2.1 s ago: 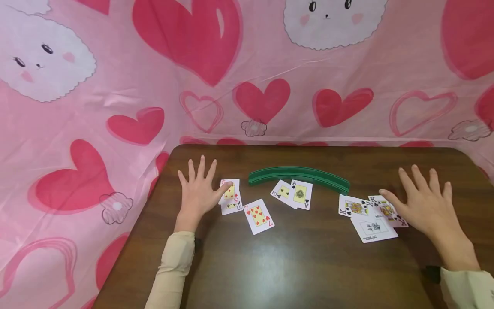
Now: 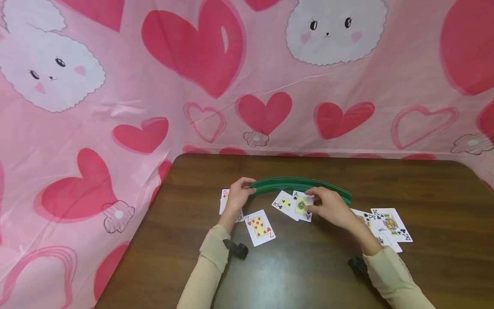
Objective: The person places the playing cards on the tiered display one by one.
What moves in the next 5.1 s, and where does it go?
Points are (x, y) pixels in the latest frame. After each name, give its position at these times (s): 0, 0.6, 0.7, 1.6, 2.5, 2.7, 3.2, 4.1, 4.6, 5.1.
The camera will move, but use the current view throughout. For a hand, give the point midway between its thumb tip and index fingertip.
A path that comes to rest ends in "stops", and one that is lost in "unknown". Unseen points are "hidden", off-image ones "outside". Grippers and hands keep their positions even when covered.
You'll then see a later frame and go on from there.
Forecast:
ace of spades playing card: (303, 205) (300, 208) (299, 213) (297, 218) (293, 220) (294, 221) (291, 222) (297, 199) (300, 192) (303, 189)
right hand: (305, 203) (306, 214) (305, 214) (297, 217) (298, 218) (298, 215) (294, 216) (301, 188) (304, 185) (305, 185)

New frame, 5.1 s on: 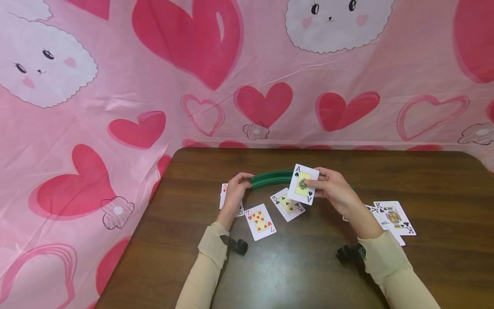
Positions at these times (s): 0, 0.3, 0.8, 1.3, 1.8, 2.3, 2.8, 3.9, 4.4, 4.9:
ace of spades playing card: (303, 184) (305, 182) (306, 180) (306, 178) (302, 174) (300, 171) (298, 168) (292, 160) (289, 157) (289, 152)
right hand: (306, 179) (307, 177) (309, 174) (309, 171) (306, 167) (303, 164) (301, 161) (296, 151) (294, 148) (293, 143)

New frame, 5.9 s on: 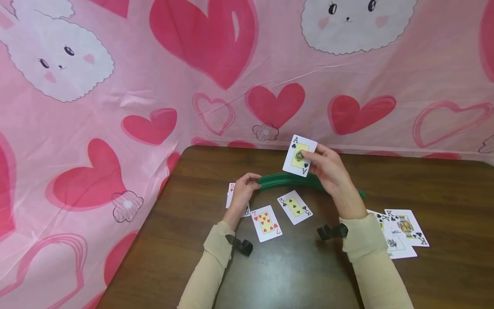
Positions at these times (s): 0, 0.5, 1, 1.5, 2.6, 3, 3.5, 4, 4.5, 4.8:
ace of spades playing card: (299, 156) (296, 156) (292, 158) (288, 158) (280, 158) stops
right hand: (305, 146) (302, 148) (298, 149) (293, 149) (287, 151) stops

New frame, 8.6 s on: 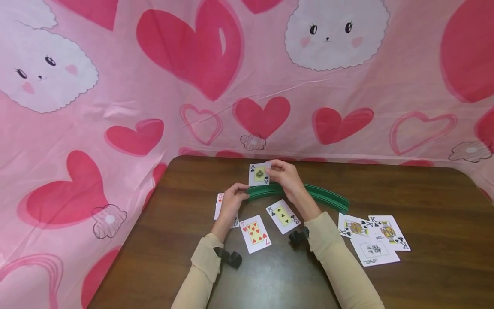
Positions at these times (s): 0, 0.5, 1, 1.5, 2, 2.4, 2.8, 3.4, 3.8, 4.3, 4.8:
right hand: (265, 167) (264, 168) (264, 170) (261, 172) (269, 168) (283, 164) (286, 173) (290, 190) (286, 198) (285, 203) (285, 204)

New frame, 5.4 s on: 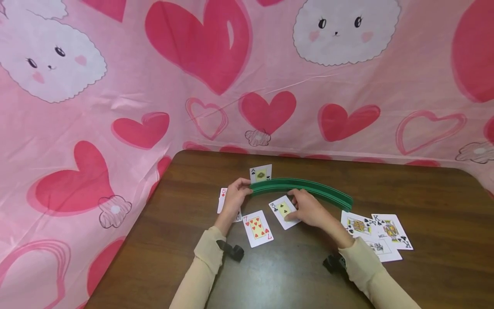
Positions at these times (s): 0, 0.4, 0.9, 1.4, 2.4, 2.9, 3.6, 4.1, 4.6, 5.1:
three of clubs playing card: (286, 212) (284, 214) (287, 210) (290, 209) (288, 199) (291, 196) (294, 192) (295, 188) (299, 173) (297, 161)
right hand: (287, 208) (291, 212) (293, 212) (293, 204) (295, 196) (298, 193) (301, 188) (304, 186) (308, 168) (307, 154)

